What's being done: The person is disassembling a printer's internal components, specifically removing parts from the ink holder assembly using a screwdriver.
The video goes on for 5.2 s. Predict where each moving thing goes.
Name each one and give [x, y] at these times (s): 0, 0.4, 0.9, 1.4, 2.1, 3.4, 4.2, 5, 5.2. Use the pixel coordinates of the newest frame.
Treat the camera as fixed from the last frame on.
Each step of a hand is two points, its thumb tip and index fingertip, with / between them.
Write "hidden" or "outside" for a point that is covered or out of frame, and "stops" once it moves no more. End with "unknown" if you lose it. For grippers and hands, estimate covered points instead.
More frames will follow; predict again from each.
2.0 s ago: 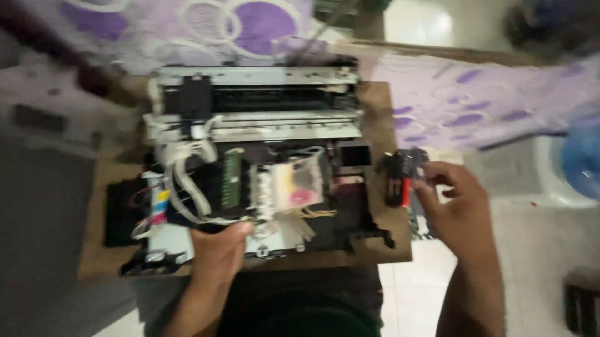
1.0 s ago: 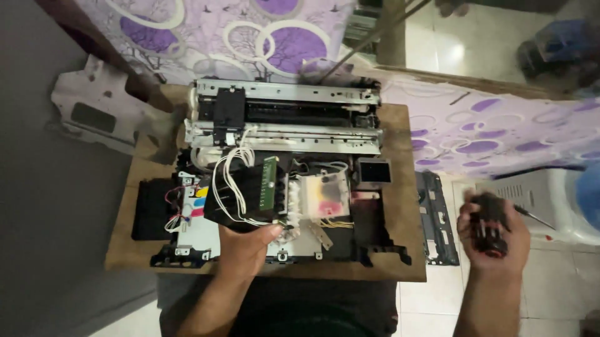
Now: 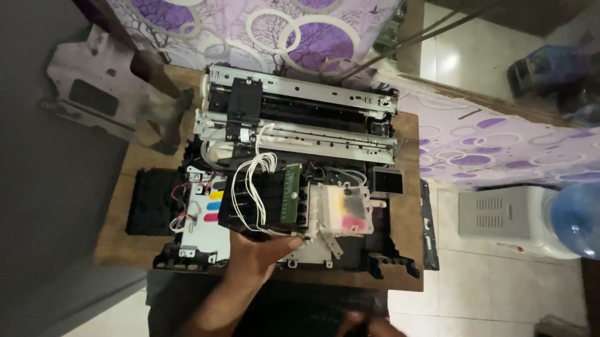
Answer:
black and red multi-bit screwdriver: [449, 239] [429, 226] [409, 231] [403, 235] [401, 236] [404, 210] [398, 200] [400, 203] [394, 199]
left hand: [300, 242]/[279, 212] [293, 241]/[258, 201] [295, 242]/[263, 191] [294, 241]/[259, 188] [295, 243]/[267, 194] [295, 241]/[260, 183] [293, 236]/[257, 188] [293, 235]/[259, 182] [293, 237]/[260, 183]
right hand: [358, 305]/[343, 324] [418, 247]/[401, 178] [417, 251]/[359, 218] [416, 249]/[346, 226] [411, 249]/[342, 230] [420, 239]/[399, 192] [419, 222]/[406, 184] [410, 233]/[403, 188] [415, 221]/[401, 178]

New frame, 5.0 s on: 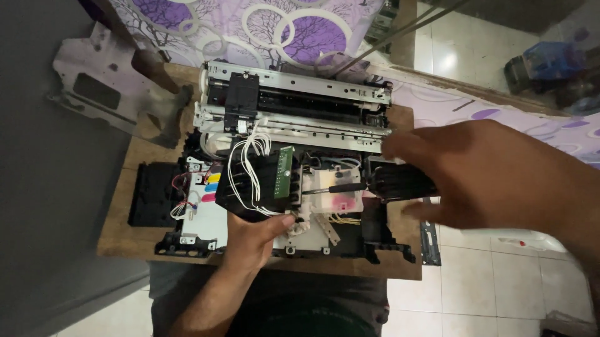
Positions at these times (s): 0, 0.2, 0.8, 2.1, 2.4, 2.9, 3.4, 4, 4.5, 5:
black and red multi-bit screwdriver: [396, 183] [389, 176] [388, 176] [393, 181] [387, 177] [388, 174] [389, 177] [386, 175] [386, 185] [388, 186]
right hand: [406, 210]/[398, 166] [409, 195]/[395, 155] [399, 194]/[393, 164] [409, 207]/[391, 171] [400, 188]/[387, 161] [403, 193]/[399, 160] [407, 198]/[397, 162] [408, 195]/[385, 154] [396, 204]/[365, 170] [403, 209]/[387, 171]

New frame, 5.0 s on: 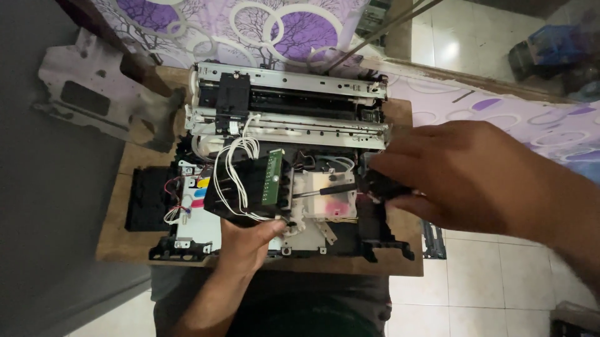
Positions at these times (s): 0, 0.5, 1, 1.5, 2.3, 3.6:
black and red multi-bit screwdriver: [381, 183] [376, 174] [375, 175] [509, 205] [395, 222] [406, 237]
black ink holder with green circuit board and white wires: [247, 188] [250, 190] [248, 190] [262, 183] [271, 184] [277, 176]
translucent ink-stained plastic part: [329, 195] [329, 197] [327, 196] [334, 187] [338, 194] [344, 191]
left hand: [285, 223]/[255, 179] [287, 226]/[250, 178] [287, 226]/[259, 185] [293, 215]/[240, 189] [280, 199]/[266, 169] [279, 196]/[265, 160]
right hand: [396, 207]/[379, 168] [404, 197]/[350, 192] [390, 205]/[343, 193] [509, 211]/[505, 168] [405, 216]/[417, 200] [326, 202]/[360, 157]

